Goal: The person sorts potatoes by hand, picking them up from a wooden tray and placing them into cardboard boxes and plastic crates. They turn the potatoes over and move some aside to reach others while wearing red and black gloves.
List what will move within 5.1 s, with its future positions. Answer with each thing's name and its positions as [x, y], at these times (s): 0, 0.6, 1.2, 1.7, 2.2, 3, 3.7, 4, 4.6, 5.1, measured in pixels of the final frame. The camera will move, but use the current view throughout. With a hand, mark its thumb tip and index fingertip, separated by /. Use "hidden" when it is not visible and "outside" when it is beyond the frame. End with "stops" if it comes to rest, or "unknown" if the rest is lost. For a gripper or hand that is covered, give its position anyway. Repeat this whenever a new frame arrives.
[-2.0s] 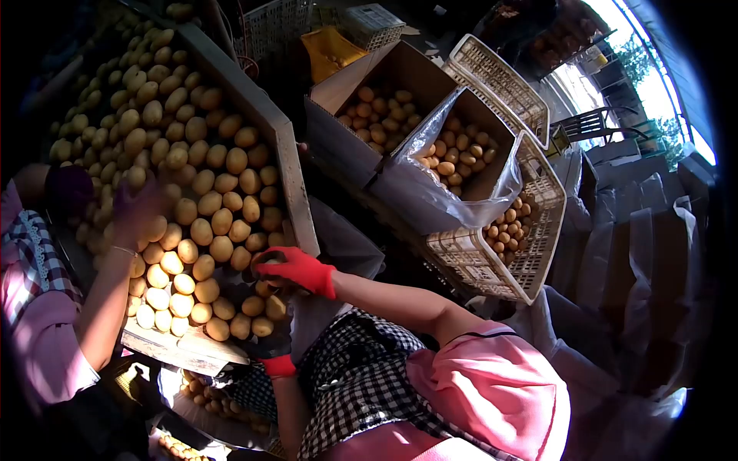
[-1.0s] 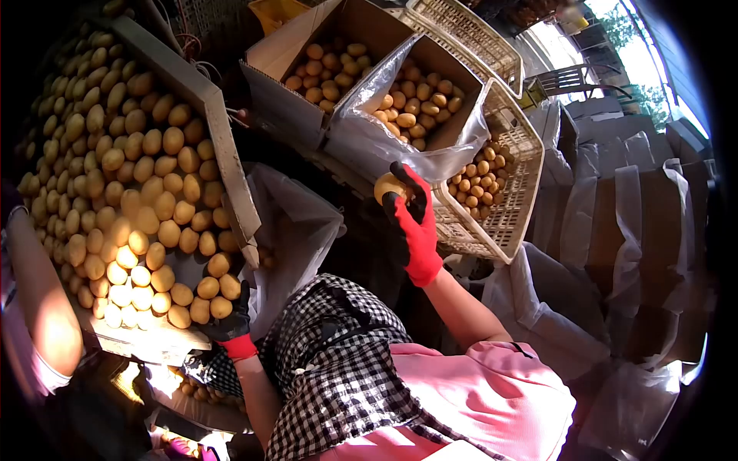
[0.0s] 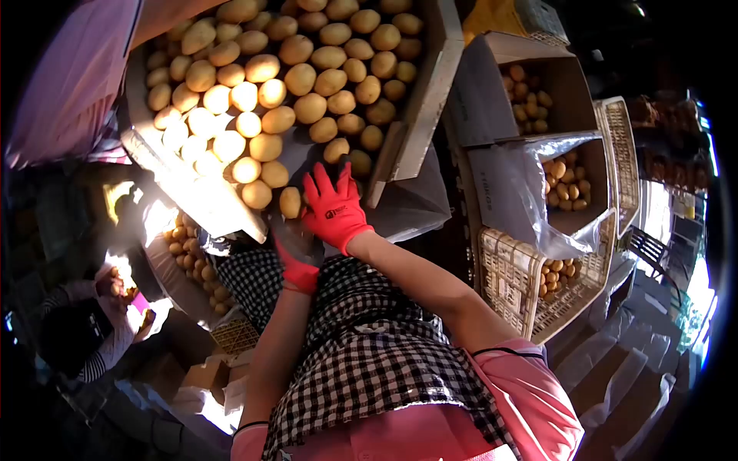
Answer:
left hand: [296, 216]/[294, 194] [259, 218]/[272, 203] [263, 207]/[278, 186] [260, 199]/[294, 170] [273, 198]/[293, 176] [270, 214]/[287, 193] [264, 205]/[298, 189] [255, 196]/[287, 171] [258, 195]/[293, 173] [290, 202]/[300, 191]
right hand: [304, 211]/[305, 174] [276, 187]/[283, 141] [239, 179]/[228, 155] [220, 159]/[217, 136] [423, 76]/[462, 51] [265, 203]/[257, 180] [289, 181]/[291, 157] [344, 163]/[348, 129] [298, 117]/[302, 102] [357, 40]/[369, 8]

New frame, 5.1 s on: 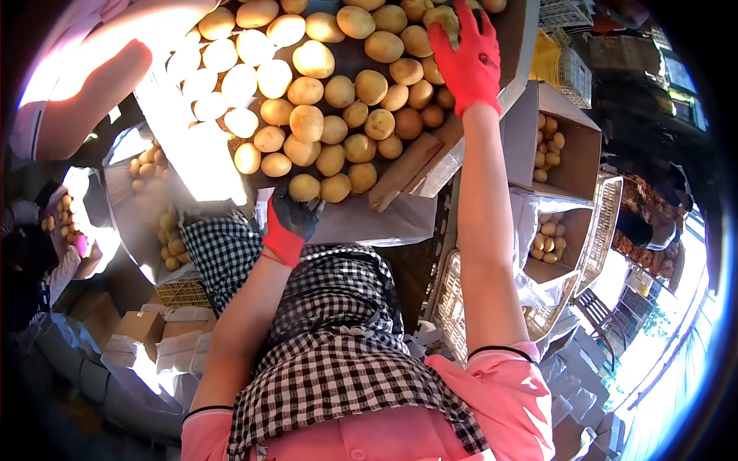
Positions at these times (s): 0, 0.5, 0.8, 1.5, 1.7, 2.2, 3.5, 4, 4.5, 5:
left hand: [288, 178]/[300, 167] [259, 177]/[293, 167] [286, 195]/[288, 181] [287, 183]/[288, 171] [259, 173]/[289, 162] [247, 175]/[297, 149] [250, 162]/[278, 138] [257, 174]/[299, 158] [269, 178]/[288, 168] [256, 171]/[293, 154]
right hand: [436, 40]/[463, 15] [352, 59]/[370, 24] [314, 144]/[327, 105] [282, 160]/[284, 129] [287, 104]/[300, 73] [307, 155]/[306, 111] [236, 153]/[238, 116] [305, 101]/[330, 71] [296, 91]/[284, 62] [310, 88]/[312, 56]

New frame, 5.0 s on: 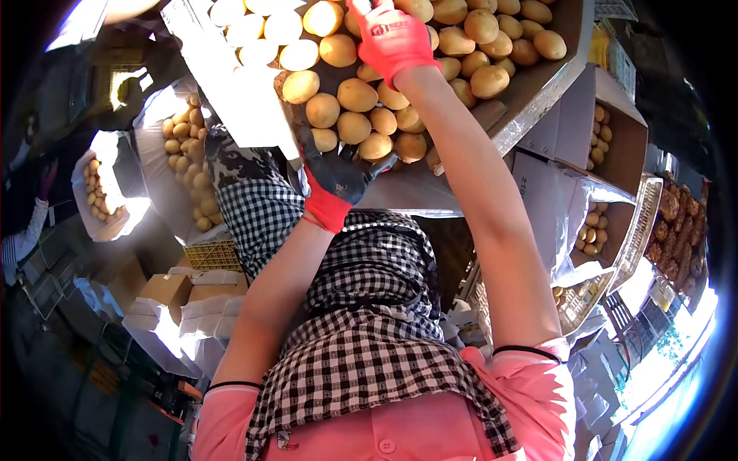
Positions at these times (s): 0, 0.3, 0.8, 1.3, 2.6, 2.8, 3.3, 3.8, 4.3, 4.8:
yellow potato: [359, 20] [629, 149] hidden hidden hidden hidden hidden hidden hidden hidden
yellow potato: hidden hidden hidden hidden [390, 18] [390, 18] [390, 18] [619, 134] hidden hidden
yellow potato: hidden hidden hidden hidden outside outside outside outside [550, 78] hidden
left hand: [303, 125]/[343, 110] [303, 123]/[347, 110] [311, 144]/[316, 128] [316, 129]/[330, 117] [302, 118]/[346, 106] [311, 126]/[352, 110] [302, 120]/[343, 108] [295, 121]/[346, 103] stops
right hand: [364, 42]/[366, 11] [567, 120]/[613, 124] [347, 122]/[391, 83] [352, 145]/[383, 108] [629, 102]/[659, 113] [413, 84]/[442, 45] [365, 117]/[404, 73] [574, 112]/[597, 104] [527, 80]/[566, 68] [487, 50]/[523, 24]

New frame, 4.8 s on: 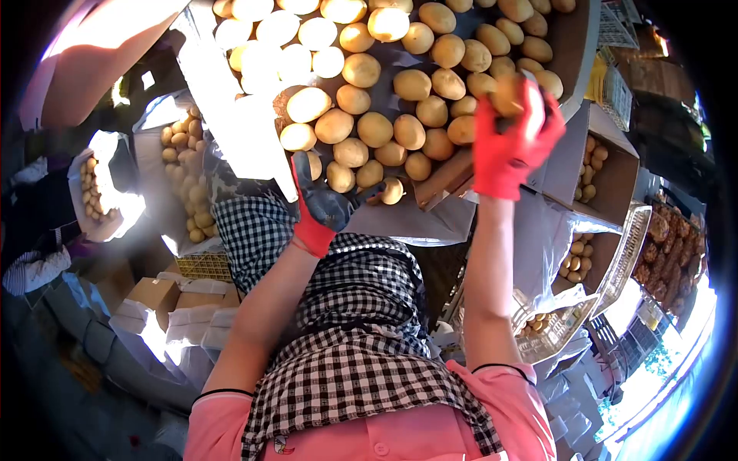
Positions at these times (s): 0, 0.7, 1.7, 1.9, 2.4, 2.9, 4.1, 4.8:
yellow potato: hidden hidden [325, 137] [341, 146] hidden hidden hidden hidden
left hand: [297, 150]/[345, 135] [323, 186]/[332, 172] [296, 169]/[320, 142] [290, 165]/[326, 145] [296, 144]/[343, 131] [287, 150]/[328, 125] [292, 149]/[349, 137] [305, 148]/[354, 138]
right hand: [486, 94]/[524, 72] [358, 135]/[391, 96] [334, 163]/[317, 137] [339, 158]/[333, 126] [352, 105]/[367, 77] [324, 135]/[349, 93] [417, 141]/[449, 91] [425, 51]/[446, 17]

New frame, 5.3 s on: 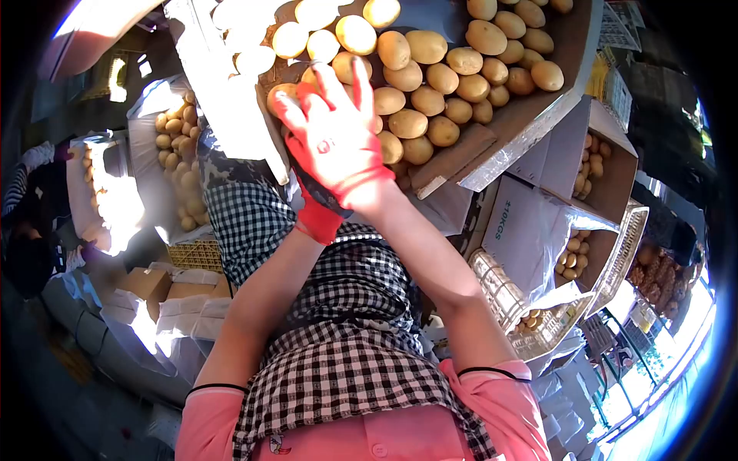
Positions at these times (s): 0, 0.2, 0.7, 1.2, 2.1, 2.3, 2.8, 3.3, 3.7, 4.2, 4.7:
yellow potato: hidden hidden hidden hidden hidden hidden hidden [581, 232] [654, 314] hidden hidden
yellow potato: hidden hidden hidden hidden hidden hidden hidden hidden hidden [271, 85] [480, 117]
left hand: [293, 133]/[342, 118] [298, 130]/[346, 116] [313, 157]/[315, 139] [306, 126]/[351, 117] [300, 131]/[350, 120] [295, 131]/[348, 120] [294, 147]/[321, 139] [308, 126]/[341, 119] [308, 123]/[342, 118] [298, 133]/[335, 111] [309, 120]/[353, 115]
right hand: [293, 131]/[281, 94] [282, 97]/[275, 77] [420, 59]/[436, 39] [466, 118]/[495, 84] [410, 53]/[437, 28] [473, 105]/[518, 65] [340, 131]/[352, 94] [532, 268]/[606, 224] [641, 310]/[664, 320] [285, 105]/[274, 77] [443, 123]/[512, 94]

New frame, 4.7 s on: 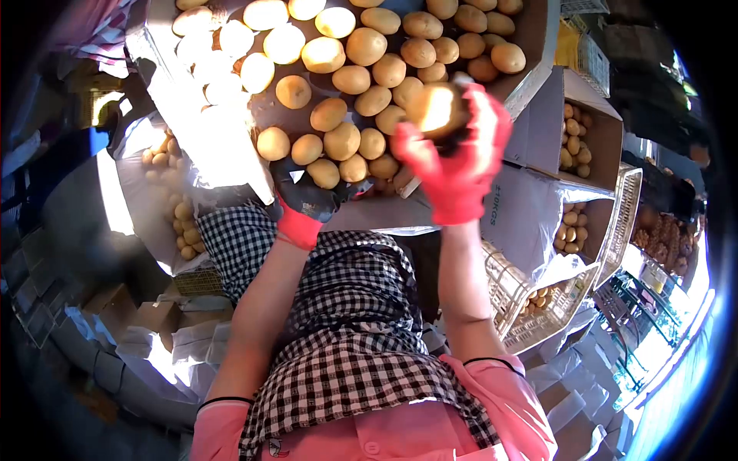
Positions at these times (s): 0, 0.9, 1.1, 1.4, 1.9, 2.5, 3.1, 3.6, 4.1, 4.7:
yellow potato: hidden hidden hidden hidden hidden hidden hidden hidden [318, 126] [363, 136]
left hand: [279, 140]/[323, 127] [279, 146]/[329, 132] [291, 155]/[338, 144] [296, 162]/[345, 146] [318, 166]/[345, 145] [300, 157]/[340, 142] [294, 167]/[330, 148] [307, 171]/[331, 161] [269, 173]/[311, 141] [275, 169]/[310, 147]
right hand: [402, 123]/[467, 80] [396, 164]/[410, 136] [394, 153]/[411, 126] [388, 155]/[402, 138] [544, 154]/[575, 140] [479, 106]/[509, 96] [320, 184]/[336, 144] [360, 131]/[393, 85] [307, 144]/[307, 116] [353, 160]/[359, 122]

